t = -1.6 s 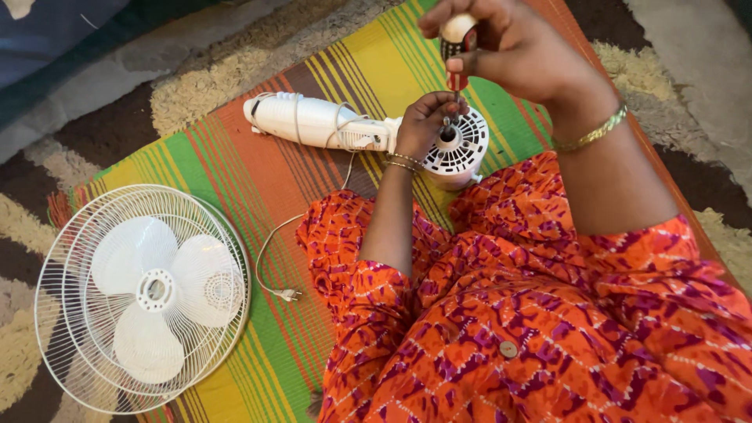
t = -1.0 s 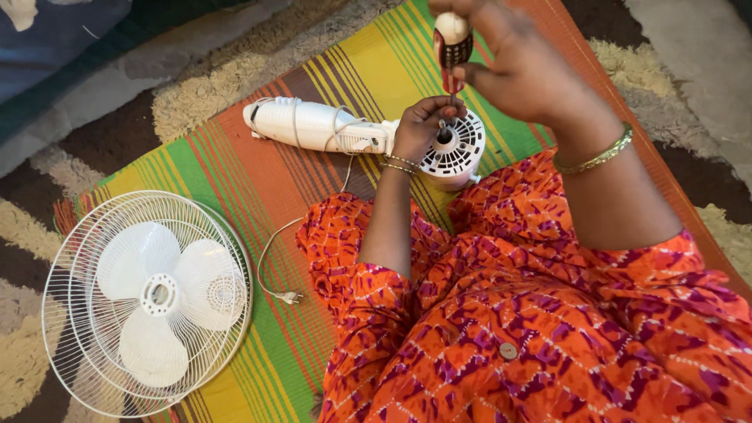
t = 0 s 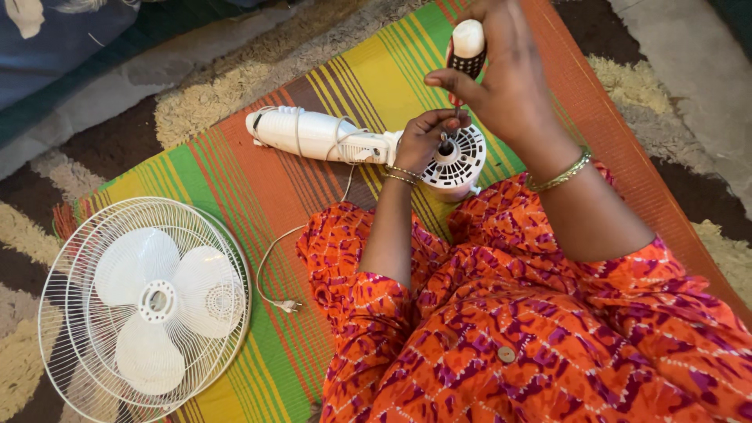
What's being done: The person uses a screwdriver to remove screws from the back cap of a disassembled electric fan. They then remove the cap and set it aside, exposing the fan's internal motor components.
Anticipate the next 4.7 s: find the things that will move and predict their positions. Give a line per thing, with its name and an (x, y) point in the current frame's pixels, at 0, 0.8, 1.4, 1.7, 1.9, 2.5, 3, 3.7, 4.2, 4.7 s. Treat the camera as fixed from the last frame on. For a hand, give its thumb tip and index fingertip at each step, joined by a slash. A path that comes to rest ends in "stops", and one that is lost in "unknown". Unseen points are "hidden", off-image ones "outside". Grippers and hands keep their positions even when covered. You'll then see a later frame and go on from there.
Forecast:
red and black screwdriver with white cap: (461, 75) (454, 99) (448, 82) (442, 89) (451, 76) (457, 76) (457, 75) (451, 77) (481, 77) (608, 42)
left hand: (454, 123)/(462, 114) (456, 124)/(461, 115) (461, 124)/(465, 115) (455, 123)/(461, 113) (456, 124)/(462, 114) (457, 126)/(464, 116) (456, 124)/(461, 115) (456, 123)/(460, 112) (450, 110)/(461, 105) (438, 102)/(450, 95)
right hand: (435, 79)/(466, 20) (438, 92)/(437, 45) (428, 85)/(441, 24) (440, 93)/(435, 36) (429, 83)/(445, 25) (428, 90)/(450, 22) (424, 79)/(447, 24) (426, 85)/(455, 33) (462, 59)/(507, 16) (613, 17)/(640, 4)

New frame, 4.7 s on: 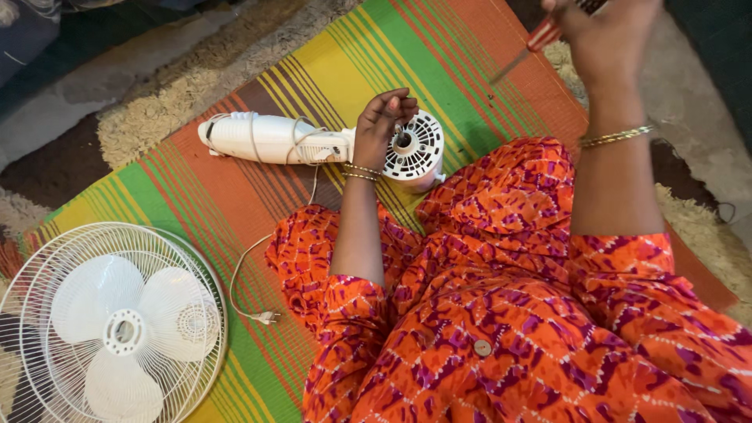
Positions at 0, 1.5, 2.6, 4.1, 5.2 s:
red and black screwdriver with white cap: (549, 31) (563, 54) (484, 105) (493, 101) (490, 100)
left hand: (393, 100)/(405, 92) (392, 106)/(409, 108) (411, 116)/(406, 137) stops
right hand: (551, 6)/outside (603, 19)/(598, 33) (494, 83)/(526, 32) (509, 75)/(542, 30) (502, 74)/(541, 22)

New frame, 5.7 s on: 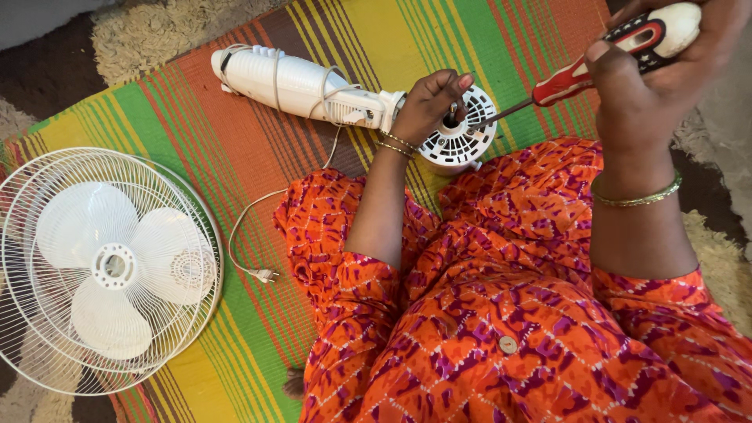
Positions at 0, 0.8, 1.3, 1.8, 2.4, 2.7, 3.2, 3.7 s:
red and black screwdriver with white cap: (570, 80) (546, 87) (527, 70) (533, 66) (530, 96) (509, 131) (537, 99) (560, 115)
left hand: (468, 79)/(452, 103) (468, 77)/(453, 101) (465, 74)/(460, 99) (453, 61)/(466, 85) (484, 103)/(472, 83) (474, 113)/(465, 106) (359, 214)/(338, 184) (312, 312)/(267, 283)
right hand: (601, 49)/outside (570, 60)/(617, 28) (516, 66)/(568, 3) (524, 39)/outside (495, 102)/(559, 31) (487, 142)/(502, 88) (500, 97)/(553, 60) (535, 91)/(571, 96)

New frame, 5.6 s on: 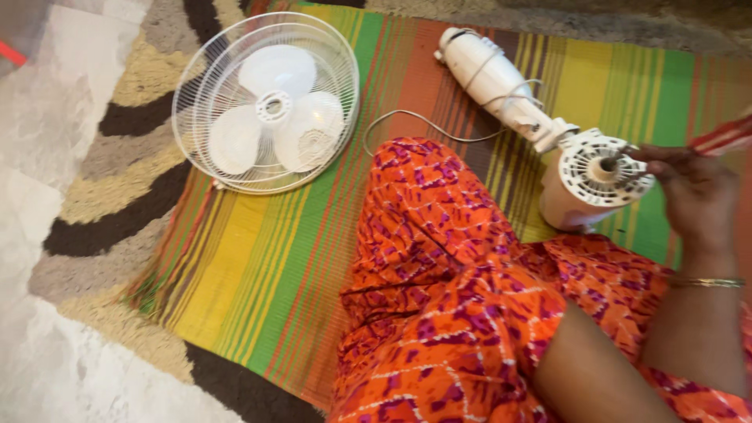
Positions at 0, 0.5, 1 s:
red and black screwdriver with white cap: (714, 141) (722, 158) (740, 132)
right hand: (650, 172)/(647, 165) (666, 182)/(672, 178) (643, 168)/(667, 176)

